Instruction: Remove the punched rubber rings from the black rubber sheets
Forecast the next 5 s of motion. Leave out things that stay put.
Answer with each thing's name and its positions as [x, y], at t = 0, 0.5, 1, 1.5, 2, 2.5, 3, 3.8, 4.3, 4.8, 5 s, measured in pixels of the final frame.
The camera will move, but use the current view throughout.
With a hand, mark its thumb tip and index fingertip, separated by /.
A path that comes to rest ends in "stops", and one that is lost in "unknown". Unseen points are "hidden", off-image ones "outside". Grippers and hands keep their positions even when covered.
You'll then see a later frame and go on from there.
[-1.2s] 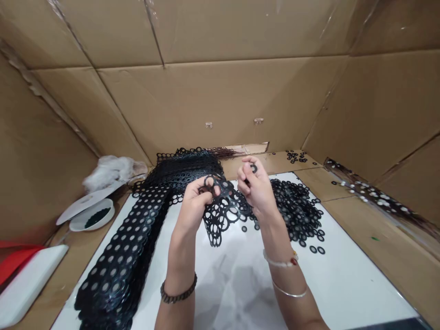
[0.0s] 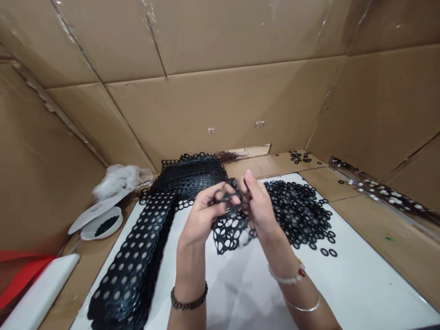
black rubber lattice sheet with large holes: [231, 225] [224, 217] [230, 223] [218, 217] [229, 195] [222, 191] [228, 217] [237, 328] [254, 292] [230, 259] [231, 295]
left hand: [225, 208]/[219, 210] [217, 207]/[217, 203] [222, 201]/[218, 196] [210, 208]/[209, 202] [204, 181]/[214, 175] [217, 182]/[217, 173] [220, 203]/[226, 195] [231, 257]/[245, 264] [226, 246]/[228, 239] [223, 231]/[233, 229] [229, 242]/[243, 231]
right hand: [250, 167]/[250, 195] [238, 170]/[239, 191] [242, 164]/[245, 187] [234, 172]/[232, 181] [273, 195]/[276, 197] [300, 186]/[298, 189] [298, 170]/[290, 172] [234, 247]/[255, 239] [264, 186]/[265, 202] [301, 187]/[286, 208] [219, 217]/[245, 226]

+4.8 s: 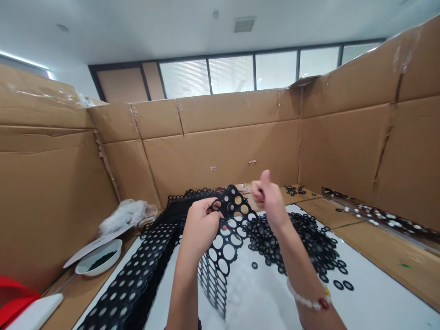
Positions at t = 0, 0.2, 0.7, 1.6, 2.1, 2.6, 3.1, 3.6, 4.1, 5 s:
black rubber lattice sheet with large holes: [223, 243] [221, 266] [223, 259] [222, 250] [205, 242] [207, 259] [210, 256] [192, 220] [207, 217] [250, 237]
left hand: [218, 220]/[225, 217] [221, 224]/[231, 214] [226, 223]/[232, 212] [225, 227]/[233, 213] [202, 223]/[206, 211] [208, 235]/[219, 227] [207, 238]/[222, 226] [197, 219]/[192, 207] [223, 210]/[213, 200] [248, 226]/[248, 203]
right hand: [259, 174]/[263, 200] [213, 200]/[234, 214] [233, 184]/[236, 208] [226, 193]/[235, 213] [278, 171]/[274, 180] [216, 198]/[228, 222] [223, 193]/[230, 214] [316, 192]/[321, 205] [311, 216]/[314, 221] [257, 199]/[256, 204]

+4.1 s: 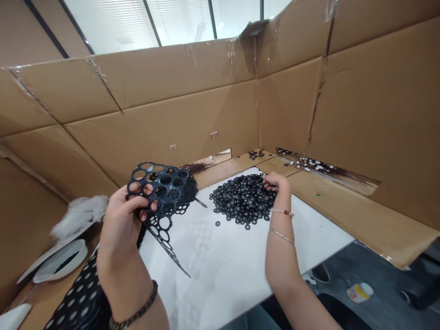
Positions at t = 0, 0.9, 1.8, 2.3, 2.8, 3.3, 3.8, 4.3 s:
black rubber lattice sheet with large holes: [159, 204] [205, 210] [171, 199] [160, 196] hidden hidden hidden hidden
black rubber sheet filled with punched rings: [77, 298] [77, 298] [77, 298] outside hidden [79, 240] [13, 265] [118, 255]
left hand: [152, 202]/[139, 194] [180, 210]/[182, 188] unknown
right hand: [259, 179]/[262, 182] [189, 183]/[193, 185] unknown

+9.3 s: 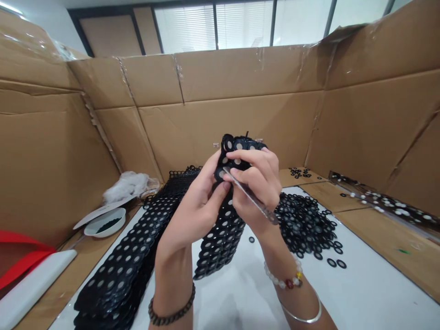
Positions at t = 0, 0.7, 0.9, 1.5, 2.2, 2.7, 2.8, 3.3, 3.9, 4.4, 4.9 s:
black rubber sheet filled with punched rings: [227, 213] [231, 194] [234, 199] [237, 199] [224, 192] [228, 218] [226, 216] [226, 212] [230, 213] [200, 191] [206, 196]
metal tweezers: [250, 195] [266, 174] [260, 192] [286, 168] [242, 184] [248, 182] [246, 183] [247, 201] [289, 167] [232, 183] [231, 196]
left hand: [237, 180]/[234, 145] [233, 171]/[228, 142] [237, 176]/[232, 144] [237, 171]/[241, 153] [234, 177]/[227, 149] [235, 180]/[227, 155] [235, 181]/[226, 155] [235, 180]/[233, 150] [225, 172]/[222, 157] [194, 159]/[191, 141] [215, 173]/[209, 145]
right hand: [237, 170]/[232, 185] [248, 163]/[248, 178] [245, 165]/[244, 183] [256, 155]/[257, 167] [230, 167]/[225, 178] [232, 173]/[229, 186] [229, 174]/[226, 187] [232, 174]/[224, 185] [261, 157]/[255, 167] [212, 172]/[210, 175] [220, 172]/[209, 179]

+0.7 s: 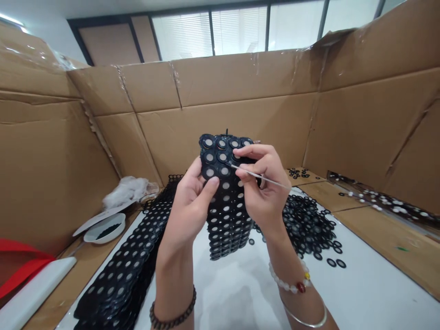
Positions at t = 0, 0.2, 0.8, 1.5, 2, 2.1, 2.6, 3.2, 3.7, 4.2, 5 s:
black rubber sheet filled with punched rings: [226, 197] [229, 202] [232, 202] [220, 195] [223, 221] [222, 219] [222, 215] [225, 216] [196, 195] [202, 199] [229, 192]
metal tweezers: [259, 177] [254, 194] [278, 171] [237, 187] [242, 185] [240, 186] [241, 203] [280, 170] [227, 187] [227, 199] [261, 164]
left hand: [227, 175]/[222, 147] [231, 179]/[226, 149] [232, 174]/[236, 157] [230, 180]/[223, 153] [230, 184]/[222, 159] [229, 184]/[222, 159] [231, 183]/[228, 155] [220, 175]/[218, 161] [191, 163]/[187, 146] [211, 177]/[205, 150] [231, 177]/[232, 161]
right hand: [241, 167]/[242, 182] [239, 169]/[238, 186] [249, 159]/[251, 171] [226, 171]/[221, 181] [226, 177]/[224, 190] [224, 178]/[221, 190] [227, 177]/[220, 189] [253, 161]/[247, 171] [207, 176]/[205, 179] [216, 176]/[204, 183] [239, 161]/[245, 169]

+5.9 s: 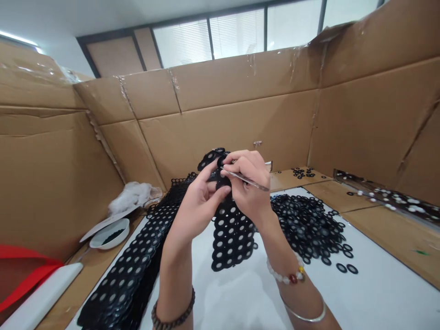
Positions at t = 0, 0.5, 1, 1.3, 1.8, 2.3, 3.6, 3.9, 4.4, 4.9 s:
black rubber sheet filled with punched rings: [230, 215] [228, 204] [221, 202] [224, 205] [225, 213] [221, 212] [217, 207] [212, 206] [215, 212] [213, 201]
metal tweezers: [245, 180] [265, 167] [237, 175] [242, 179] [245, 168] [253, 165] [249, 177] [235, 187] [243, 184] [243, 188]
left hand: [232, 184]/[223, 157] [229, 180]/[225, 171] [218, 173]/[211, 169] [225, 179]/[212, 155] [227, 183]/[221, 159] [218, 182]/[208, 154] [211, 178]/[213, 165] [216, 185]/[216, 163] [215, 185]/[213, 166] [218, 179]/[215, 166]
right hand: [229, 167]/[227, 178] [239, 161]/[242, 170] [219, 171]/[219, 179] [224, 171]/[224, 183] [229, 165]/[229, 173] [230, 165]/[239, 175] [224, 171]/[227, 184] [214, 176]/[212, 189] [216, 178]/[218, 191] [221, 175]/[216, 184]

